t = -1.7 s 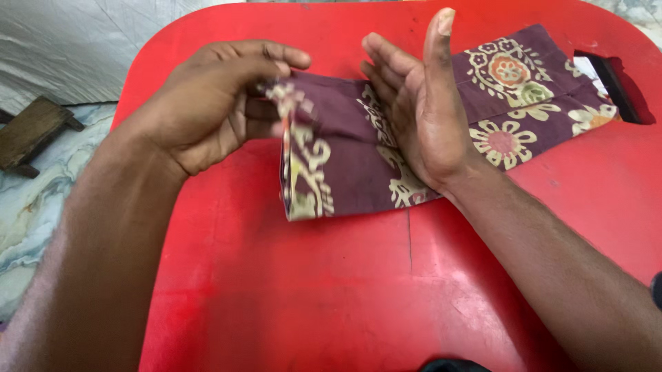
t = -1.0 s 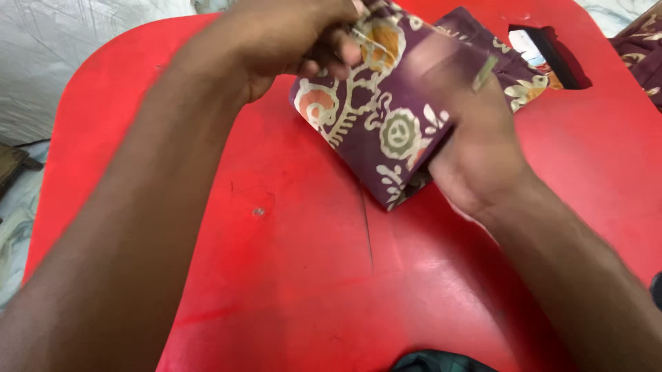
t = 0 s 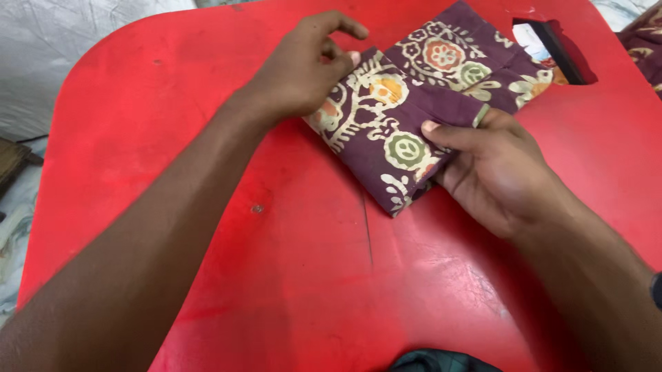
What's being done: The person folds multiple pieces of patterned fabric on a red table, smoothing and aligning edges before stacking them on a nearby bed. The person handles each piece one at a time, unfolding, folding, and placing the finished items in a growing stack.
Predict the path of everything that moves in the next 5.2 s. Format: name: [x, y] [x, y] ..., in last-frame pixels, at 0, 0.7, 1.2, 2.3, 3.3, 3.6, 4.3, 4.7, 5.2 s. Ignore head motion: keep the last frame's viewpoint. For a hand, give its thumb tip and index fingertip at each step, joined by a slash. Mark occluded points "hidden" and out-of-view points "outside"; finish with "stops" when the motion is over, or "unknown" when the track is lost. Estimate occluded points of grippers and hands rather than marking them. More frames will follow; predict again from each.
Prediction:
purple batik cloth with cream, orange and green motifs: [419, 103] [418, 127] [409, 136] [458, 106] [433, 140] [355, 157] [316, 10] [278, 155] outside
left hand: [357, 56]/[362, 29] [419, 165]/[368, 84] [339, 111]/[309, 35] [408, 57]/[380, 59] [414, 109]/[416, 56] [340, 131]/[327, 82] [238, 73]/[197, 33] [272, 184]/[204, 143] outside
right hand: [433, 120]/[419, 103] outside [491, 8]/[396, 27] [501, 78]/[513, 57] [441, 92]/[460, 60] [378, 142]/[401, 118] [360, 35]/outside [318, 102]/[324, 82] [136, 350]/[112, 314]

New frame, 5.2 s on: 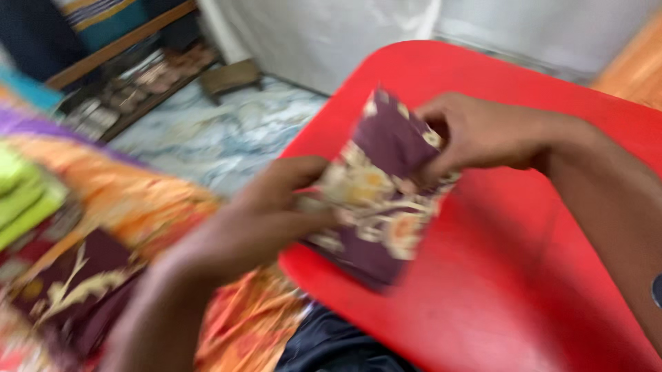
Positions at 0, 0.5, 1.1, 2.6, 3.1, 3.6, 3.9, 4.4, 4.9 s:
purple batik cloth with cream, orange and green motifs: [378, 191] [92, 362] [120, 357] hidden hidden hidden hidden hidden hidden
maroon pillowcase with pink roses: outside outside outside outside outside outside outside outside [629, 28]
left hand: [335, 219]/[340, 193] outside/[69, 364] [92, 367]/outside outside outside outside outside outside [561, 103]/[545, 82]
right hand: [409, 192]/[389, 165] [129, 345]/[146, 303] [137, 334]/[142, 261] outside outside outside outside outside [642, 89]/outside

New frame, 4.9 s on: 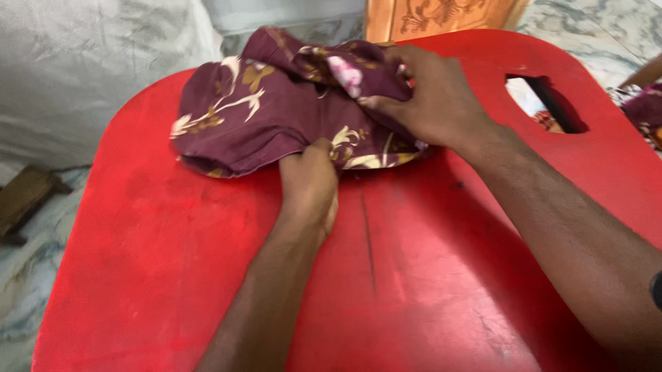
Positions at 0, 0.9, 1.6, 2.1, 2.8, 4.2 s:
maroon pillowcase with pink roses: [300, 109] [320, 126] [324, 127] [322, 144] [328, 136] [390, 179]
left hand: [328, 143]/[309, 123] [261, 114]/[237, 104] [331, 88]/[278, 76] [316, 81]/[304, 65] [318, 85]/[297, 49] [332, 124]/[344, 101]
right hand: [372, 105]/[386, 56] [409, 172]/[420, 158] [357, 176]/[365, 166] [379, 133]/[398, 149] [426, 76]/[428, 74] [373, 102]/[376, 101]

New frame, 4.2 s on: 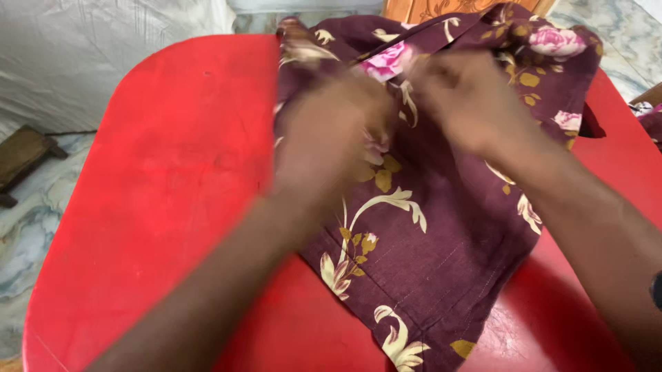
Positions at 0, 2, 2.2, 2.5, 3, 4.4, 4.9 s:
maroon pillowcase with pink roses: [424, 181] [367, 68] [355, 32] [358, 97] [352, 47] [385, 135] [375, 151]
left hand: [347, 113]/[361, 89] [298, 20]/[293, 31] outside [241, 80]/[230, 104] [178, 4]/outside [204, 21]/[207, 27] [278, 50]/[269, 67]
right hand: [393, 93]/[393, 92] [529, 15]/outside [504, 55]/[513, 0] [570, 45]/[526, 32] [525, 61]/[520, 29] [544, 150]/[554, 107] [409, 102]/[428, 49]

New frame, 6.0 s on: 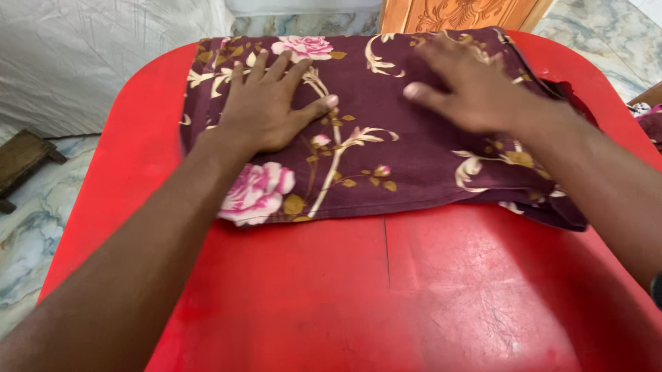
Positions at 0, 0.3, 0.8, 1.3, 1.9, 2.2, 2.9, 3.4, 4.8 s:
maroon pillowcase with pink roses: [372, 129] [355, 118] [357, 123] [344, 124] [357, 132] [359, 130] [352, 111] [329, 179] [334, 147]
left hand: [329, 106]/[302, 63] [299, 94]/[281, 69] [254, 212]/[271, 162] [153, 168]/[185, 145] [234, 171]/[255, 151] [260, 161]/[261, 151] [277, 170]/[272, 118] [242, 234]/[231, 179] [294, 199]/[277, 184]
right hand: [405, 96]/[415, 47] [393, 134]/[386, 82] [426, 204]/[405, 161] [421, 89]/[442, 112] [420, 143]/[420, 132] [404, 159]/[409, 131] [395, 165]/[400, 136] [410, 206]/[400, 172] [473, 92]/[500, 90]

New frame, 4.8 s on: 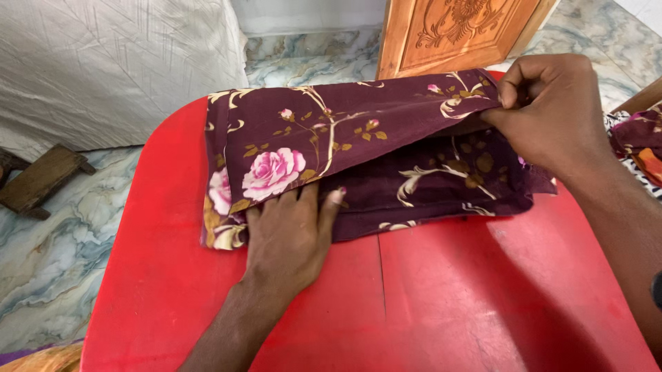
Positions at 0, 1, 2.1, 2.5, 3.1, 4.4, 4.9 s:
maroon pillowcase with pink roses: [367, 155] [352, 148] [341, 152] [344, 156] [334, 153] [339, 147] [344, 139]
left hand: [333, 197]/[316, 184] [328, 206]/[276, 159] [303, 200]/[252, 163] [311, 220]/[234, 142] [267, 244]/[221, 196] [351, 186]/[275, 144] [367, 195]/[292, 146]
right hand: [489, 114]/[512, 115] [356, 182]/[343, 166] [353, 159]/[371, 146] [265, 160]/[261, 150] [257, 146]/[256, 147] [310, 132]/[317, 121] [327, 121]/[331, 107]

